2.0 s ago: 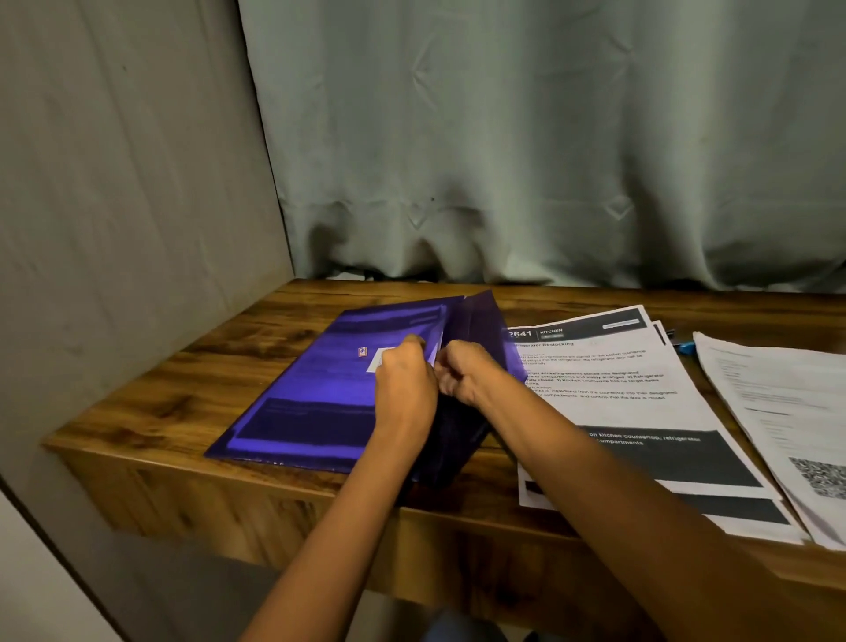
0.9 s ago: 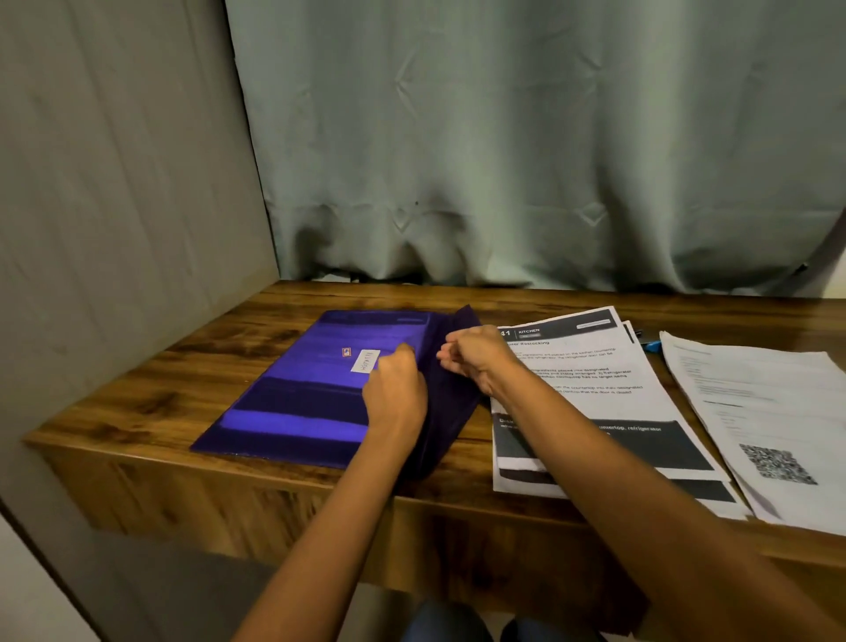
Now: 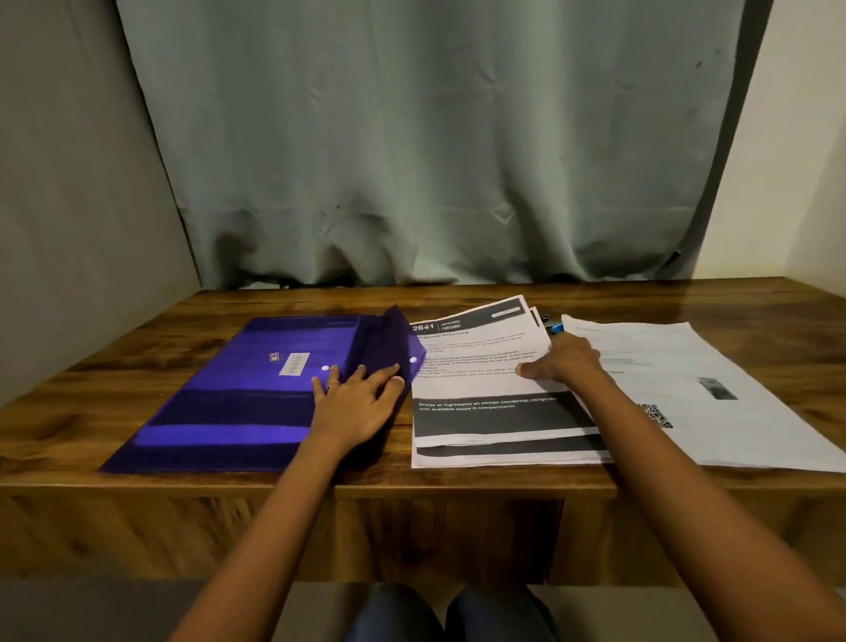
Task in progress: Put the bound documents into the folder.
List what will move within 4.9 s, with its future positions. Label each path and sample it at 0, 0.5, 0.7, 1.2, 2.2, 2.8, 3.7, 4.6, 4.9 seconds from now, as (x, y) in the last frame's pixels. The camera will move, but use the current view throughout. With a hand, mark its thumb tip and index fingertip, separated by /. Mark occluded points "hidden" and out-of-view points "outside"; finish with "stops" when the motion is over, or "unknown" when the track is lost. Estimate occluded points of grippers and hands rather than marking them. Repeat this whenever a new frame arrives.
purple plastic folder: (271, 390) (265, 391) (265, 391) (263, 391) (254, 389) (253, 391) (244, 383) stops
stapled document headed 2641: (489, 377) (491, 378) (490, 377) (492, 374) (441, 313) (443, 321) (436, 318) (403, 316) (386, 312)
left hand: (396, 376)/(395, 361) (399, 378)/(392, 364) (395, 380)/(388, 364) (396, 384)/(387, 364) (365, 383)/(367, 382) (344, 384)/(315, 381) (302, 361)/(305, 384) (311, 348)/(310, 367) (311, 340)/(305, 355)
right hand: (512, 368)/(551, 351) (507, 361)/(541, 341) (507, 364)/(546, 340) (515, 356)/(548, 342) (496, 294)/(497, 293) (498, 312)/(507, 303) (465, 347)/(487, 325) (443, 331)/(460, 309) (429, 334)/(444, 305)

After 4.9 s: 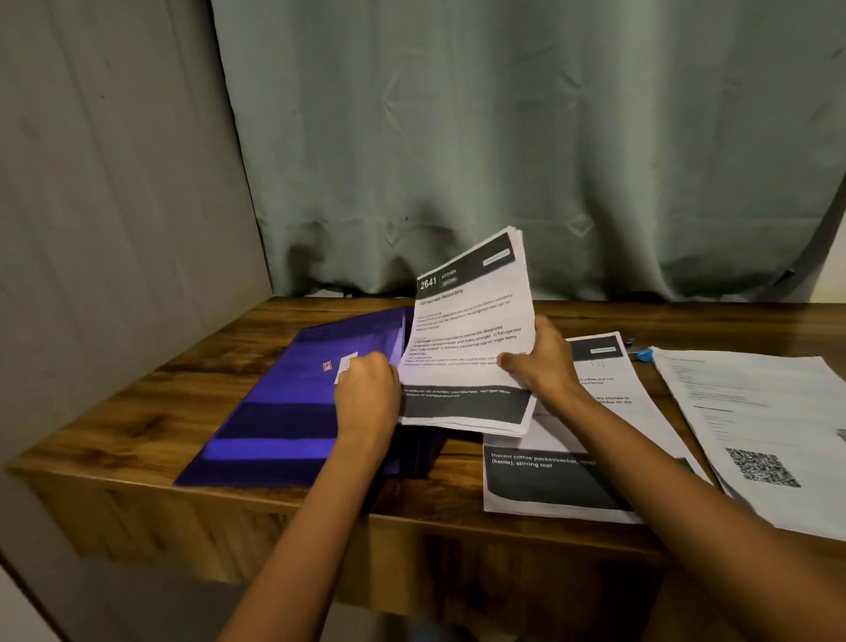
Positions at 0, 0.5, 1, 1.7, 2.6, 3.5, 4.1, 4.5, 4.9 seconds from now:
purple plastic folder: (308, 397) (310, 399) (310, 397) (315, 396) (329, 395) (331, 399) (339, 402) stops
stapled document headed 2641: (468, 338) (458, 373) (435, 385) (420, 383) (413, 364) hidden hidden hidden hidden
stapled document headed 2437: (582, 424) (582, 424) (582, 424) (582, 424) (582, 424) (582, 424) (578, 425) (576, 423) (597, 346)
left hand: (380, 357)/(373, 371) (379, 358)/(373, 361) (384, 361)/(378, 363) (386, 361)/(382, 365) (388, 357)/(383, 363) (409, 365)/(400, 385) (466, 402)/(452, 382) (471, 407)/(454, 385) (475, 409)/(455, 387)
right hand: (502, 356)/(519, 325) (473, 380)/(486, 352) (452, 383)/(461, 361) (434, 374)/(440, 360) (412, 379)/(416, 360) (473, 348)/(467, 339) (596, 395)/(626, 382) (605, 404)/(636, 381) (662, 303)/(670, 291)

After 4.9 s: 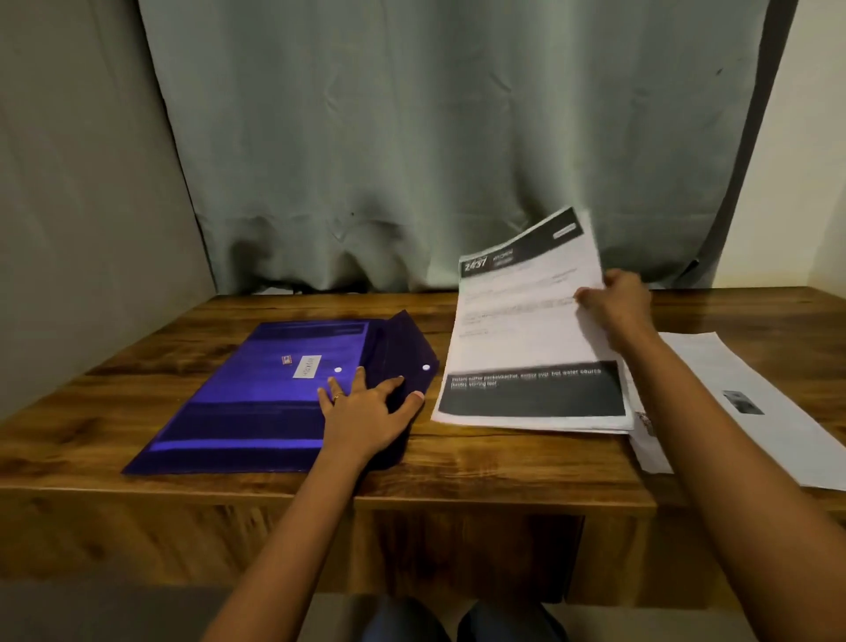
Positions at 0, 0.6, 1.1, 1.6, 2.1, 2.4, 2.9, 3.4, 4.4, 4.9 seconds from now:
purple plastic folder: (284, 393) (277, 393) (274, 392) (266, 386) (267, 387) (264, 388) (264, 388) (257, 387) (258, 384) (269, 388)
stapled document headed 2437: (526, 328) (472, 334) (466, 333) (468, 328) (456, 330) (436, 333) (409, 350) (410, 372) (394, 370) (368, 373)
left hand: (419, 393)/(401, 374) (393, 385)/(383, 394) (345, 380)/(339, 386) (314, 359)/(326, 375) (318, 362)/(328, 380) (331, 354)/(330, 370) (332, 356)/(329, 363) (328, 355)/(325, 363) (325, 349)/(322, 356) (338, 354)/(333, 363)
right hand: (581, 289)/(589, 278) (525, 317)/(534, 313) (499, 353)/(503, 332) (502, 360)/(510, 339) (490, 361)/(498, 340) (465, 361)/(470, 337) (432, 368)/(435, 343) (451, 378)/(440, 361) (436, 378)/(426, 359) (382, 365)/(370, 353)

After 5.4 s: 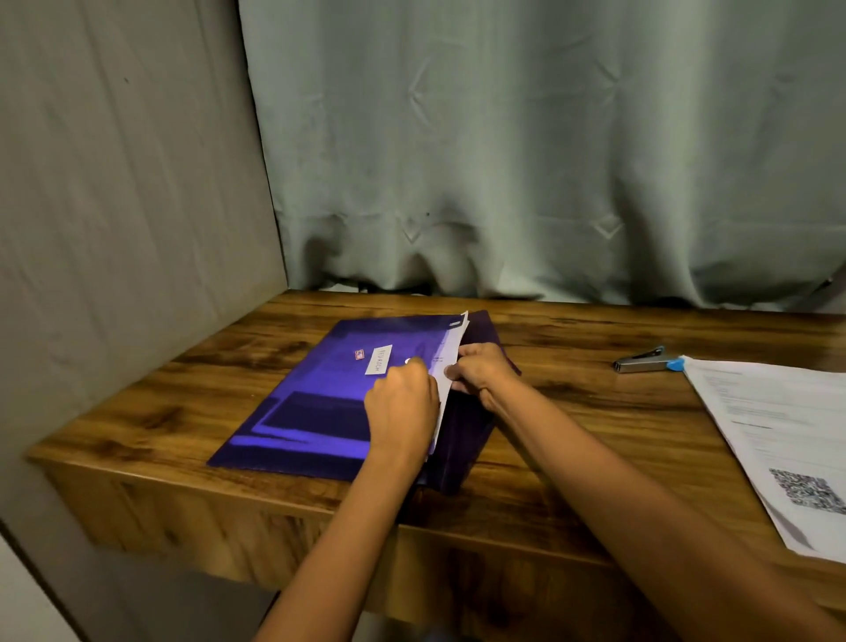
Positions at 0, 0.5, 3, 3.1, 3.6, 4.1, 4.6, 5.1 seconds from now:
purple plastic folder: (350, 394) (361, 396) (373, 404) (376, 404) (364, 401) (360, 399) stops
white document with QR code: (785, 445) (785, 445) outside outside (593, 332) (546, 356) (563, 353) (568, 357)
left hand: (418, 365)/(412, 373) (430, 370)/(418, 376) (522, 434)/(481, 393) (527, 436)/(482, 394) (526, 429)/(478, 394) (451, 404)/(433, 394) (431, 392)/(423, 411) (404, 379)/(410, 391)
right hand: (446, 379)/(441, 366) (439, 384)/(435, 367) outside outside (650, 330)/(658, 323) (593, 372)/(597, 346) (614, 392)/(615, 357) (622, 405)/(617, 372)

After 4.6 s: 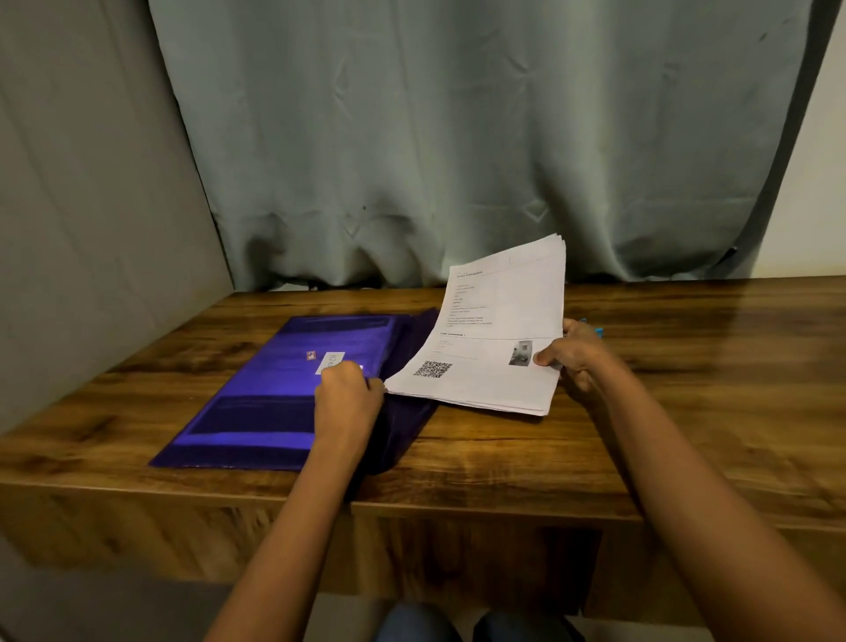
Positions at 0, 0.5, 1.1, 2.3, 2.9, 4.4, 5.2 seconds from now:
purple plastic folder: (296, 390) (292, 386) (288, 385) (276, 384) stops
white document with QR code: (492, 331) (497, 334) (472, 336) (411, 365) (388, 372) (385, 355) (387, 355)
left hand: (365, 377)/(358, 395) (337, 366)/(345, 378) (339, 357)/(347, 372) (355, 352)/(352, 356) (352, 358)/(348, 362) (337, 342)/(339, 344) (335, 336)/(335, 340)
right hand: (535, 363)/(538, 331) (544, 374)/(541, 344) (514, 371)/(520, 340) (453, 392)/(444, 366) (416, 377)/(404, 364) (362, 406)/(352, 402) (344, 414)/(347, 391)

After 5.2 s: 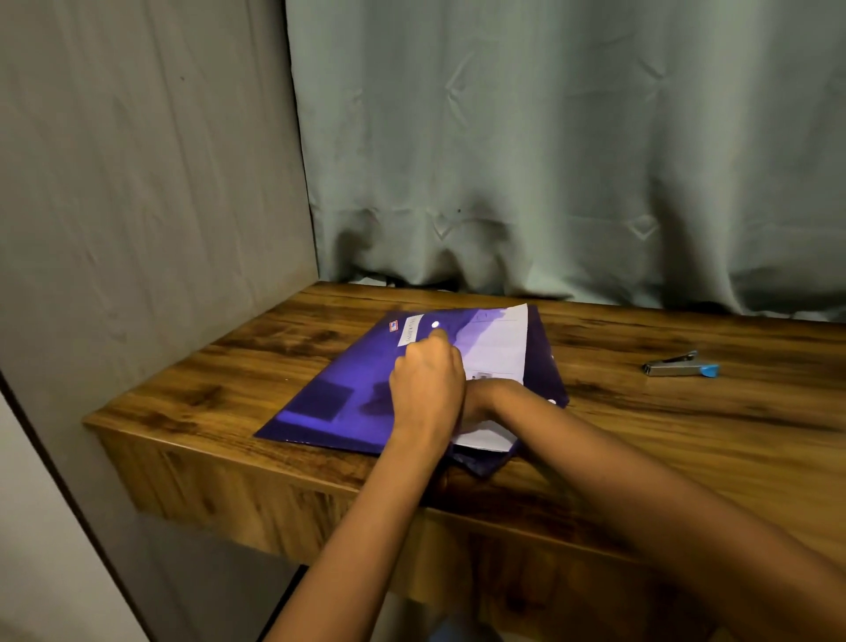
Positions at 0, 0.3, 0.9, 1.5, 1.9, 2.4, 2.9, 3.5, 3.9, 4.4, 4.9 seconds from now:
purple plastic folder: (381, 379) (388, 387) (397, 384) (399, 386) (403, 391) (423, 396) (425, 398) (425, 397) (424, 396) (468, 389) (502, 376)
white document with QR code: (482, 364) (485, 385) (479, 376) (383, 383) hidden hidden hidden hidden hidden hidden hidden
left hand: (440, 339)/(436, 343) (452, 355)/(446, 362) (458, 359)/(453, 368) (462, 364)/(455, 373) (473, 396)/(461, 387) (477, 409)/(482, 386) (468, 408)/(456, 376) (468, 408)/(457, 375) (469, 408)/(458, 376) (508, 402)/(496, 370) (541, 386)/(530, 354)
right hand: (436, 419)/(436, 395) (479, 387)/(480, 368) (479, 384)/(483, 373) (467, 385)/(473, 380) (528, 382)/(534, 354) (495, 362)/(504, 349) (479, 391)/(478, 365) (471, 387)/(474, 375) (478, 395)/(476, 373) (518, 389)/(521, 366) (594, 349)/(609, 339)

